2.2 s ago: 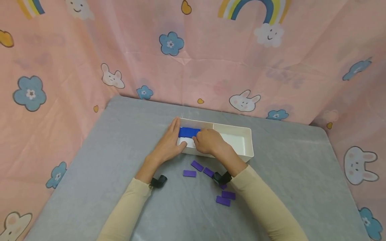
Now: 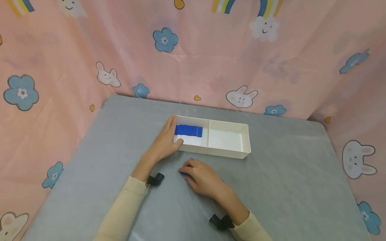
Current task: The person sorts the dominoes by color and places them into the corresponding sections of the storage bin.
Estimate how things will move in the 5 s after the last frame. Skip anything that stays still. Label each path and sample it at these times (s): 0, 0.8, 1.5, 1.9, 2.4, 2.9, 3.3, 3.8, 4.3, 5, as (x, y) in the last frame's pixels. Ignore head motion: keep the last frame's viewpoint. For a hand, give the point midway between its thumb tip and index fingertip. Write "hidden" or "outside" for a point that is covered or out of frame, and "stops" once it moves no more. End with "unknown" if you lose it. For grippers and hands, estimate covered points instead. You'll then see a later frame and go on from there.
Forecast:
purple domino: (184, 173) (188, 176) (189, 173) (190, 172) (191, 171) (192, 170) (198, 166) (207, 152) (217, 140) (217, 134)
right hand: (188, 173) (191, 175) (192, 173) (193, 171) (194, 171) (194, 170) (199, 165) (209, 153) (220, 140) (219, 135)

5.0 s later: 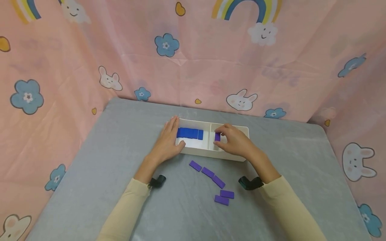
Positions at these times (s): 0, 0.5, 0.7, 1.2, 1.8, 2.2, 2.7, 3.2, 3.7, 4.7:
right hand: (220, 138) (219, 137) (218, 137) (219, 137) (218, 145) (215, 141) (213, 137) (213, 136) (216, 135) (217, 163)

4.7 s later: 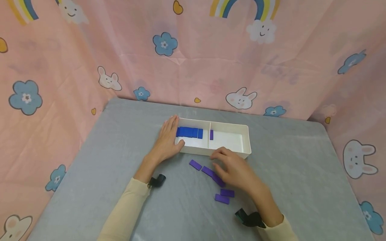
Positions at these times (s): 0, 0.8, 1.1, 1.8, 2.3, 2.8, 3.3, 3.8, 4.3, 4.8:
purple domino: (219, 181) (218, 180) (218, 180) (218, 179) (218, 179) (219, 172) (219, 161) (220, 143) (221, 137) (220, 136)
right hand: (217, 161) (219, 179) (220, 180) (220, 179) (221, 180) (221, 171) (221, 161) (221, 144) (223, 136) (223, 136)

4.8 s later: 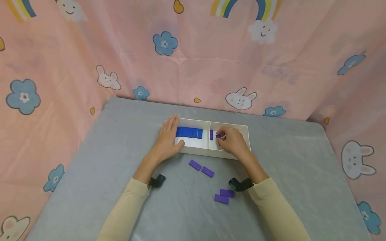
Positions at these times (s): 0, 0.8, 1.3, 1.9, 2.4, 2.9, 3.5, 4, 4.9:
right hand: (222, 137) (224, 141) (221, 142) (219, 138) (219, 134) (218, 135) (219, 151) (214, 161) (208, 172)

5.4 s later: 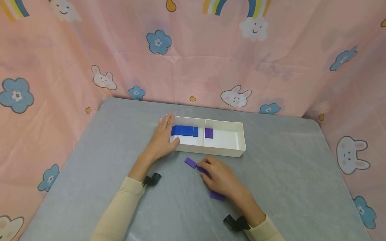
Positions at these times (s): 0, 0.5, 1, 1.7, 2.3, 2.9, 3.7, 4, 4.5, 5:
purple domino: (203, 171) (203, 170) (203, 172) (203, 172) (202, 168) (209, 159) (217, 140) (221, 137) (222, 139) (220, 143)
right hand: (204, 169) (206, 170) (205, 171) (205, 171) (203, 168) (211, 158) (219, 139) (222, 136) (223, 138) (228, 142)

